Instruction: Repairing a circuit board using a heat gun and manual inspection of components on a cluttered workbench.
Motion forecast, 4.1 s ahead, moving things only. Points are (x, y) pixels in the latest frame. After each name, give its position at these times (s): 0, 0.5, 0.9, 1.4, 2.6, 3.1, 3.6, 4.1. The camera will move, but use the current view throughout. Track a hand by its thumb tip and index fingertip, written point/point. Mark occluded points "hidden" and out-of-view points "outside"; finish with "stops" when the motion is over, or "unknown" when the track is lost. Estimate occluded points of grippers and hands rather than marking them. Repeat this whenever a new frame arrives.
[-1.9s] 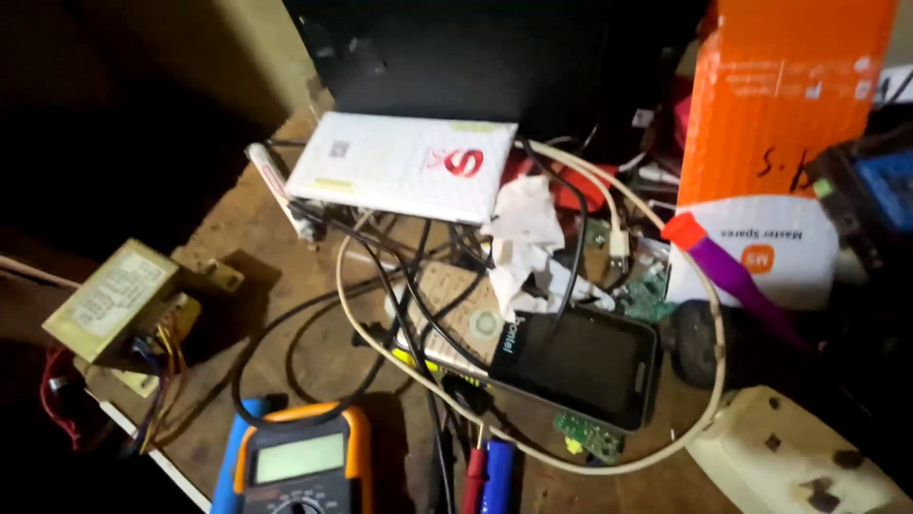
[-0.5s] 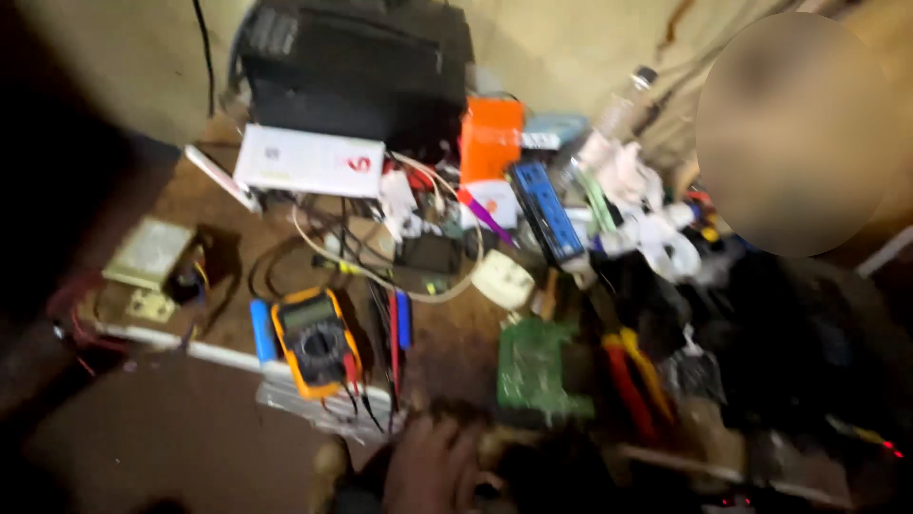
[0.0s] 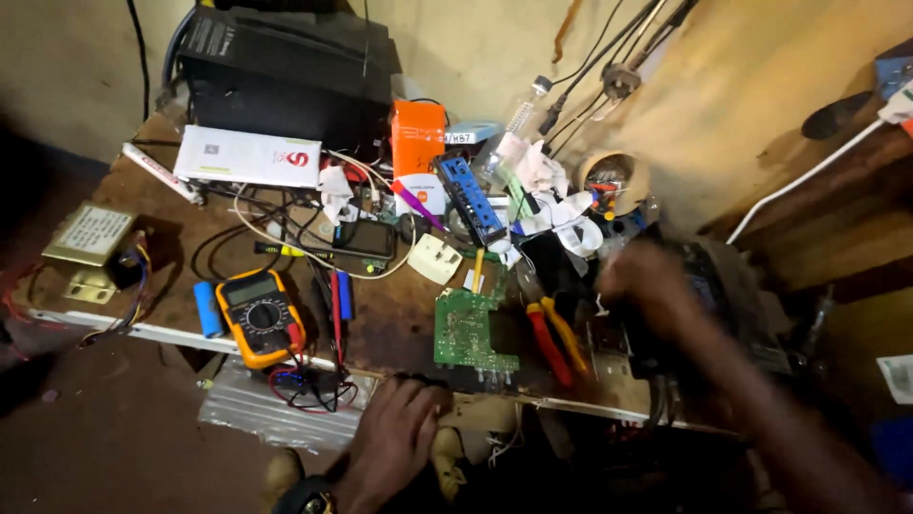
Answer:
green circuit board: (466, 334) (466, 334) (466, 334) (466, 334) (437, 339) (444, 365) (423, 374) (428, 379)
left hand: (434, 409)/(439, 400) (430, 411)/(442, 401) (435, 410)/(441, 395) (440, 394)/(438, 385) (407, 380)/(410, 373) (386, 359)/(393, 356) (371, 348)/(376, 322) (376, 344)/(390, 335)
right hand: (608, 284)/(614, 296) (581, 229)/(574, 245) (515, 331)/(509, 336) (520, 338)/(508, 352) (447, 369)/(440, 358) (505, 363)/(519, 334) (455, 427)/(454, 421) (460, 429)/(454, 419)

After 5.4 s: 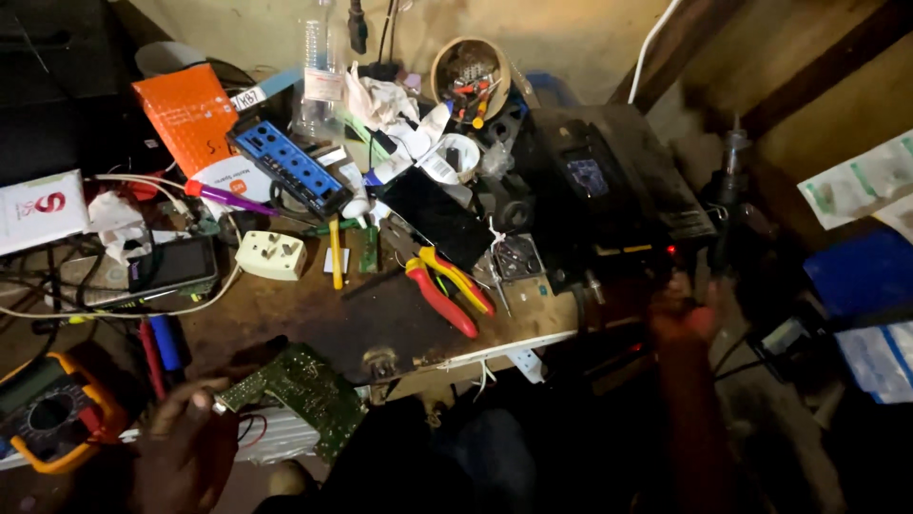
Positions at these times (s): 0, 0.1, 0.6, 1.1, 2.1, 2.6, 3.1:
green circuit board: (305, 388) (306, 392) (310, 392) (314, 401) (297, 409) (269, 350) (247, 350)
black heat gun with metal nozzle: (728, 214) (727, 218) (765, 219) (538, 359) (405, 375) (437, 372) (383, 401)
left hand: (201, 402)/(220, 389) (202, 404)/(222, 394) (210, 402)/(231, 392) (219, 391)/(237, 373) (224, 398)/(249, 386) (210, 402)/(227, 386) (215, 405)/(226, 392)
right hand: (711, 283)/(684, 280) (734, 277)/(699, 271) (768, 280)/(737, 264) (595, 278)/(555, 280) (512, 366)/(491, 395) (515, 329)/(496, 380) (480, 440)/(458, 407)

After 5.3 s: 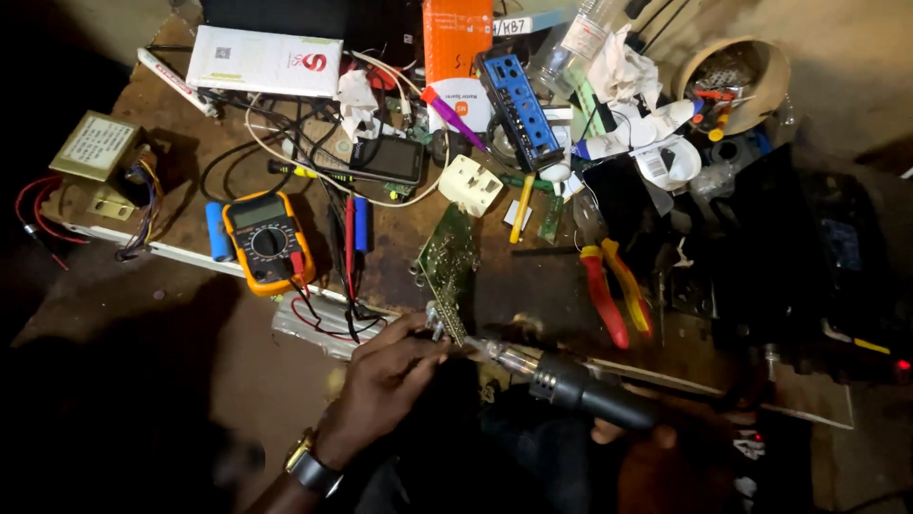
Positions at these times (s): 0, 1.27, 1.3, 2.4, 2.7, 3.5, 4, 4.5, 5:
green circuit board: (449, 267) (433, 282) (434, 282) (439, 287) (435, 285) (414, 289) (437, 281) (452, 282) (456, 279)
black heat gun with metal nozzle: (592, 395) (568, 373) (566, 373) (551, 379) (559, 372) (570, 379) (558, 378) (563, 375) (573, 376)
left hand: (432, 361)/(444, 346) (444, 365)/(444, 358) (446, 366)/(445, 360) (452, 364)/(454, 361) (455, 362)/(456, 357) (453, 357)/(440, 367) (443, 359)/(426, 365) (432, 355)/(439, 325) (434, 354)/(446, 326)
right hand: (699, 437)/(674, 418) (623, 395)/(628, 354) (619, 395)/(620, 354) (591, 403)/(612, 374) (602, 394)/(618, 367) (618, 404)/(642, 378) (605, 404)/(623, 379) (621, 397)/(626, 379) (634, 397)/(652, 384)

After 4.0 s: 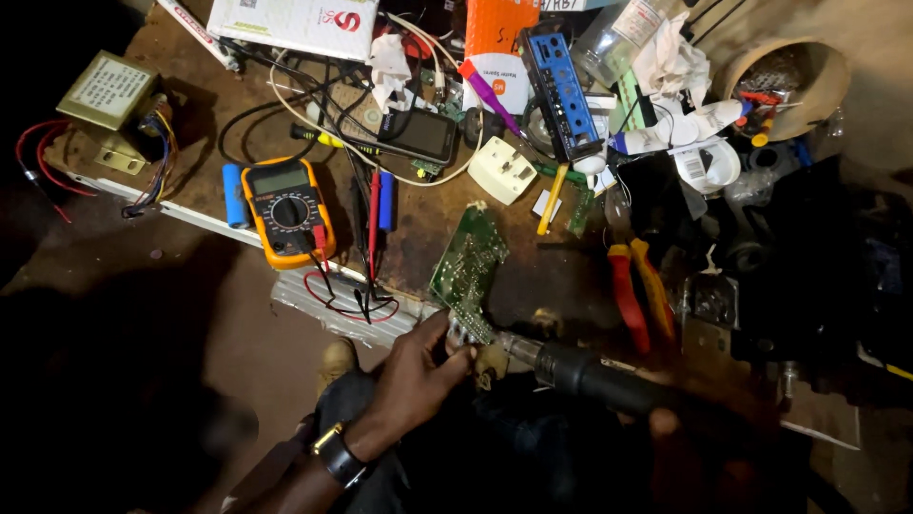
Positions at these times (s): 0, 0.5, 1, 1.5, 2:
green circuit board: (469, 267) (487, 269) (493, 267) (488, 262) (494, 271)
left hand: (469, 347)/(453, 353) (460, 343)/(469, 313) (464, 343)/(478, 315) (464, 339)/(473, 319) (460, 329)/(474, 306)
right hand: (659, 413)/(677, 389) (671, 406)/(673, 388) (672, 405)/(690, 392) (680, 408)/(704, 397) (678, 401)/(698, 396)

